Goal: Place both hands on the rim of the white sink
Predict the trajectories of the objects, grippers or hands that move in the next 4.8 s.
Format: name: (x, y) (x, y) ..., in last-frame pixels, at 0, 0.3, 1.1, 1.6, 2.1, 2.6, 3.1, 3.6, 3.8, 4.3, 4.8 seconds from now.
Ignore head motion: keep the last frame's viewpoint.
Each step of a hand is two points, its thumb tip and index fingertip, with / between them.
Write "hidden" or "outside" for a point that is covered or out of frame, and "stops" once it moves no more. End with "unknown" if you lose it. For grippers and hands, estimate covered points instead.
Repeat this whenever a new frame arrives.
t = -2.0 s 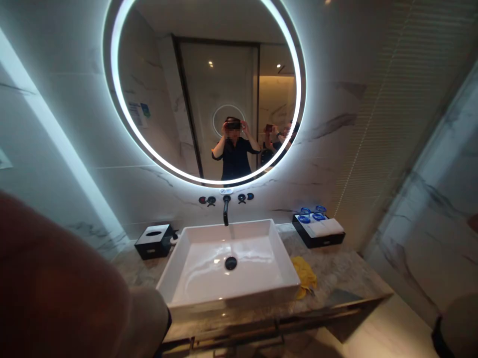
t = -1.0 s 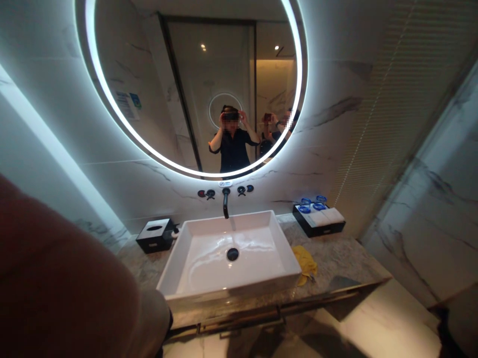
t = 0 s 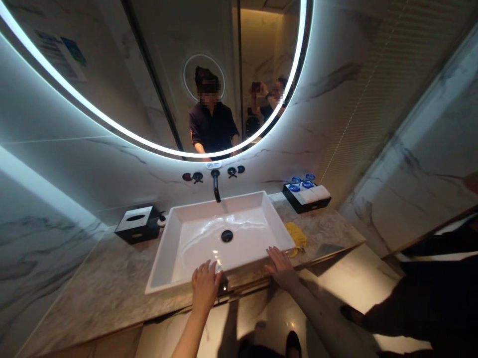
left hand: (219, 272)/(216, 263) (219, 279)/(217, 264) (240, 267)/(240, 266) (219, 249)/(221, 247) (156, 269)/(159, 260) (180, 258)/(183, 260) (190, 258)/(192, 257) (191, 261)/(190, 257) (193, 259)/(193, 265) (195, 256)/(193, 269) (194, 257)/(193, 269)
right hand: (269, 266)/(267, 252) (268, 266)/(266, 251) (261, 270)/(256, 256) (264, 270)/(256, 257) (266, 271)/(256, 257) (267, 271)/(256, 257) (266, 272)/(255, 256) (262, 272)/(254, 255) (261, 273)/(254, 255) (259, 276)/(254, 255) (259, 277)/(253, 255)

